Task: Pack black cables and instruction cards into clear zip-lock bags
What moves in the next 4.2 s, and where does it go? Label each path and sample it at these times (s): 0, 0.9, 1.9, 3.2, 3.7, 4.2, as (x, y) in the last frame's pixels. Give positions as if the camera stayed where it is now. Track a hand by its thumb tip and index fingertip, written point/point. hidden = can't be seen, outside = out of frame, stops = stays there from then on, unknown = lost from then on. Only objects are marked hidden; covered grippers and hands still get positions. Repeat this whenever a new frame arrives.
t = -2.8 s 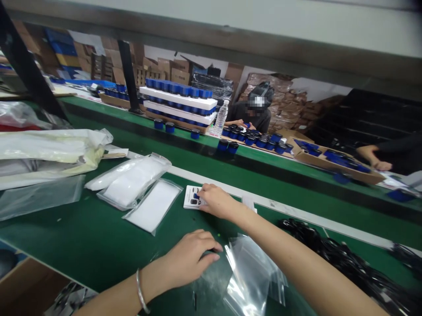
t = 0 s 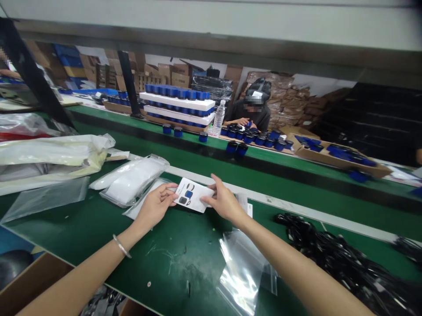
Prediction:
bunch of white instruction cards: (194, 196) (185, 212) (188, 212) (199, 274) (203, 276) (203, 281)
left hand: (179, 194)/(179, 187) (181, 199)/(180, 195) (182, 198)/(182, 197) (184, 254)/(190, 266) (188, 256)/(194, 264) (187, 256)/(192, 254)
right hand: (204, 195)/(208, 179) (192, 223)/(191, 213) (195, 224)/(194, 223) (208, 292)/(208, 265) (216, 285)/(209, 267) (213, 270)/(207, 260)

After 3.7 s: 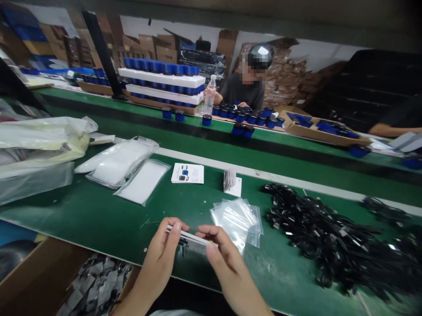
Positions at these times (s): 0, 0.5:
right hand: (202, 242)/(197, 230) (199, 231)/(195, 225)

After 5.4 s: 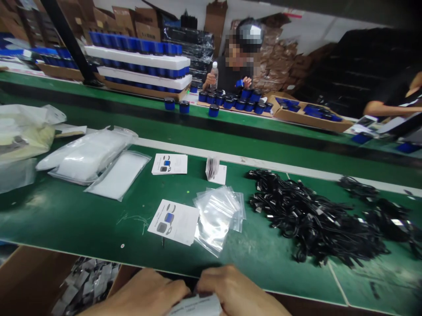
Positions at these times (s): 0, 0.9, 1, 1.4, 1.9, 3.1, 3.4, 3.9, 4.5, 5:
bunch of white instruction cards: (196, 306) (208, 264) (203, 262) (203, 245) (233, 174) hidden hidden hidden hidden hidden
second bunch of white instruction cards: (173, 221) (173, 221) (173, 221) (173, 221) (173, 221) (173, 228) (158, 234) (157, 242) (171, 239) (184, 274)
left hand: outside outside/(215, 227) unknown
right hand: (199, 307)/(198, 315) (210, 261)/(221, 288) (209, 264)/(215, 291) (229, 236)/(210, 255) (235, 169)/(233, 170) (186, 223)/(187, 213) (182, 230)/(179, 234) (176, 245)/(179, 220) (195, 243)/(180, 238) (208, 273)/(203, 276)

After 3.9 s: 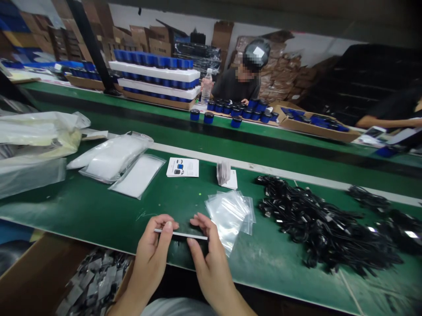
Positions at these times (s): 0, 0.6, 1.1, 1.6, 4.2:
second bunch of white instruction cards: (181, 234) (197, 230) (211, 259) (209, 257) (215, 280)
left hand: (169, 221)/(172, 221) (181, 213)/(181, 203) (196, 234)/(203, 235) unknown
right hand: (192, 242)/(195, 220) (214, 238)/(200, 234) (226, 266)/(222, 268) (219, 253)/(222, 267) (217, 282)/(226, 311)

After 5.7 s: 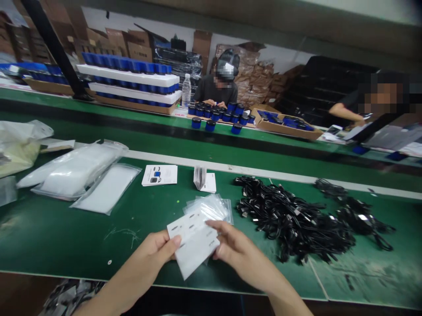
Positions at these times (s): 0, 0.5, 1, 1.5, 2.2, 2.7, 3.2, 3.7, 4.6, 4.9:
second bunch of white instruction cards: (193, 242) (221, 183) (209, 178) hidden hidden hidden hidden hidden hidden hidden
clear zip-lock bag: hidden (200, 236) (200, 236) (200, 236) (197, 237) (202, 232) (186, 228) (186, 225) (176, 227) (168, 228)
left hand: (184, 235)/(192, 233) (192, 201)/(185, 184) (196, 179)/(195, 169) (191, 199)/(190, 186) (196, 226)/(191, 222) (201, 237)/(199, 227) (197, 254)/(200, 241) (197, 242)/(193, 258) (194, 241)/(187, 262) (191, 239)/(185, 258)
right hand: (213, 251)/(204, 229) (223, 178)/(225, 183) (214, 178)/(211, 174) (217, 201)/(211, 197) (221, 226)/(221, 230) (214, 231)/(218, 239) (195, 244)/(196, 254) (205, 248)/(200, 255) (205, 242)/(199, 254) (202, 239)/(195, 245)

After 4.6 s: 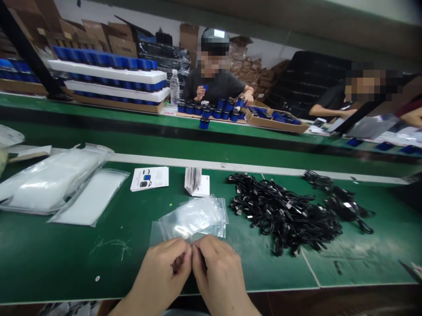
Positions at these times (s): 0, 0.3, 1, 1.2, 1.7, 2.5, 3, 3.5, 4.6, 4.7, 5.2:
clear zip-lock bag: (168, 233) (160, 236) (175, 227) (176, 228) (170, 213) (168, 202) (166, 211) (173, 219) (174, 245) (176, 238) (175, 231)
single folded instruction card: hidden hidden hidden (202, 183) (207, 200) (193, 252) (193, 247) (197, 247) (172, 243) (174, 236) (173, 229)
left hand: (188, 247)/(181, 270) (184, 245)/(180, 266) (175, 246)/(169, 265) (176, 249)/(169, 266) (166, 220)/(167, 232) (160, 222)/(159, 234) (176, 233)/(175, 244) (183, 242)/(183, 249) (197, 269)/(193, 289) (195, 260)/(190, 278) (199, 243)/(197, 256)
right hand: (199, 247)/(194, 259) (196, 244)/(189, 251) (199, 224)/(201, 226) (200, 178)/(202, 185) (213, 205)/(215, 216) (197, 266)/(189, 269) (206, 261)/(197, 264) (201, 260)/(204, 281) (190, 253)/(191, 252) (201, 247)/(197, 245) (280, 193)/(279, 192)

